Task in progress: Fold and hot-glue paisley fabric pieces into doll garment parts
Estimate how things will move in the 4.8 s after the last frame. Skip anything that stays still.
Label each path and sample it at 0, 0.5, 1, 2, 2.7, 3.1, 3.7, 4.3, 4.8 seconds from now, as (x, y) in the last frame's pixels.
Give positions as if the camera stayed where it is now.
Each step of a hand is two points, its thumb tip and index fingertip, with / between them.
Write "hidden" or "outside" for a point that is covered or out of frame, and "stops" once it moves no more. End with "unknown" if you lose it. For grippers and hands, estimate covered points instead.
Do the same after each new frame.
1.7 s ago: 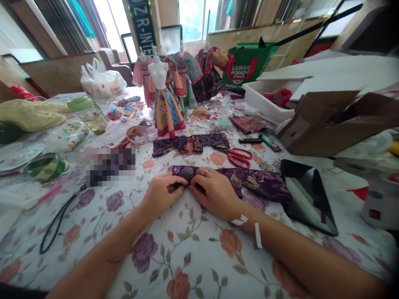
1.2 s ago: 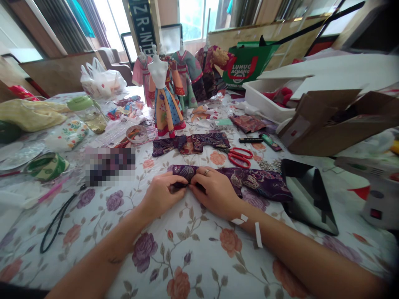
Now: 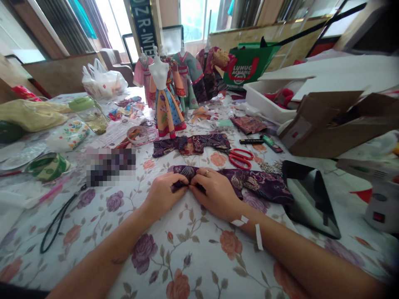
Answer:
left hand: (184, 186)/(188, 183) (182, 185)/(187, 181) (182, 185)/(186, 180) (183, 185)/(188, 180) (183, 186)/(188, 180) (183, 186)/(188, 180) (183, 187)/(187, 179) (184, 185)/(186, 177) (185, 185)/(185, 174)

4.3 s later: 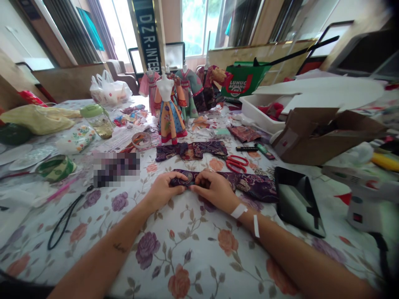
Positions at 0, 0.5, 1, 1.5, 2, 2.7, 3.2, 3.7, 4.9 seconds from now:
left hand: (185, 187)/(187, 180) (186, 187)/(186, 177) (185, 183)/(186, 179) (187, 190)/(187, 172) (187, 189)/(188, 178) (188, 186)/(186, 173) (192, 189)/(184, 161) (190, 189)/(189, 172) (186, 190)/(185, 175)

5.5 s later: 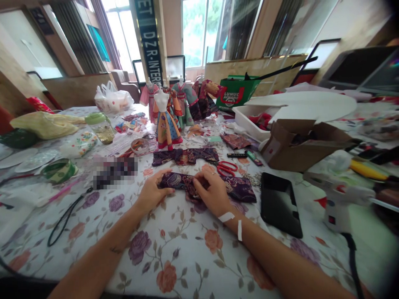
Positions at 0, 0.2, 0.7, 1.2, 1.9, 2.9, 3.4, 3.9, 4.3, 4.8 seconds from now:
purple paisley fabric garment piece: (199, 185) (199, 186) (199, 185) (202, 177) (208, 190) (198, 199) (192, 210) (200, 205) (206, 202) (201, 198)
left hand: (175, 189)/(172, 171) (178, 191)/(173, 169) (176, 184)/(173, 177) (173, 183)/(174, 181) (161, 231)/(187, 216) (188, 187)/(185, 176) (196, 191)/(209, 186) (189, 184)/(190, 189) (192, 203)/(192, 204) (190, 207)/(195, 206)
right hand: (196, 179)/(195, 182) (203, 177)/(202, 180) (191, 201)/(191, 191) (210, 180)/(205, 178) (222, 173)/(213, 168) (209, 181)/(200, 171) (205, 208)/(196, 173) (210, 199)/(200, 176) (210, 189)/(204, 175) (200, 195)/(197, 176)

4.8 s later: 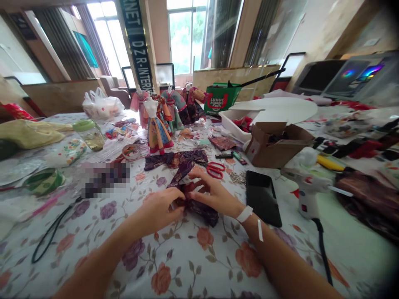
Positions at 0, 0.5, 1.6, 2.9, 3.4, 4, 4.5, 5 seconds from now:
purple paisley fabric garment piece: (191, 198) (188, 186) (184, 186) (186, 187) (184, 185) stops
white hot glue gun: (307, 189) (307, 189) (307, 189) (307, 189) (276, 200) (220, 219) (210, 211) (207, 210)
left hand: (181, 207)/(186, 205) (180, 189)/(182, 191) (183, 197)/(177, 200) (180, 191)/(178, 187) (181, 191)/(179, 193) (178, 188)/(176, 191) stops
right hand: (190, 195)/(187, 177) (211, 182)/(211, 183) (205, 182)/(205, 169) unknown

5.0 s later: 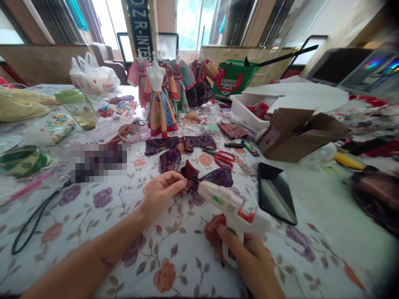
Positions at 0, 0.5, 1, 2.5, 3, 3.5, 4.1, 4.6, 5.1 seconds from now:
purple paisley fabric garment piece: (192, 175) (192, 175) (191, 174) (190, 173) (189, 173) (189, 173) (188, 173) (193, 178) (194, 186)
white hot glue gun: (237, 213) (237, 213) (238, 214) (239, 215) (238, 214) (239, 215) (361, 202) (343, 193) (342, 193)
left hand: (187, 180)/(186, 182) (187, 180)/(186, 183) (186, 179)/(185, 181) (183, 176)/(182, 179) (182, 175)/(181, 177) (182, 175)/(181, 177) (183, 178)/(181, 178) (187, 183)/(185, 183) (186, 188)/(184, 192)
right hand: (216, 222)/(215, 238) (217, 222)/(216, 240) (218, 221)/(216, 243) (218, 222)/(216, 243) (218, 222)/(219, 248) (217, 221)/(218, 247) (331, 202)/(333, 216) (323, 200)/(324, 208) (363, 219)/(357, 210)

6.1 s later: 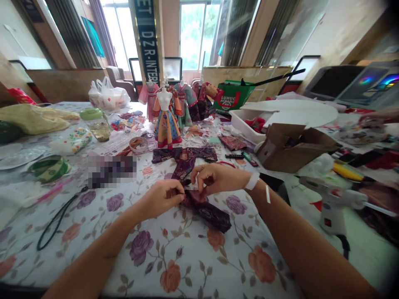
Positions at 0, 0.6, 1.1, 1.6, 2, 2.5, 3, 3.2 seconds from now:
purple paisley fabric garment piece: (196, 198) (194, 201) stops
left hand: (182, 197)/(182, 198) (180, 199)/(179, 200) (183, 204)/(180, 202) (189, 200)/(181, 199) stops
right hand: (203, 194)/(201, 195) (203, 202)/(197, 195) (199, 213)/(197, 213) (200, 210)/(198, 212) (196, 205)/(196, 202) (196, 202)/(197, 200) (192, 203)/(195, 200) (192, 204)/(195, 202)

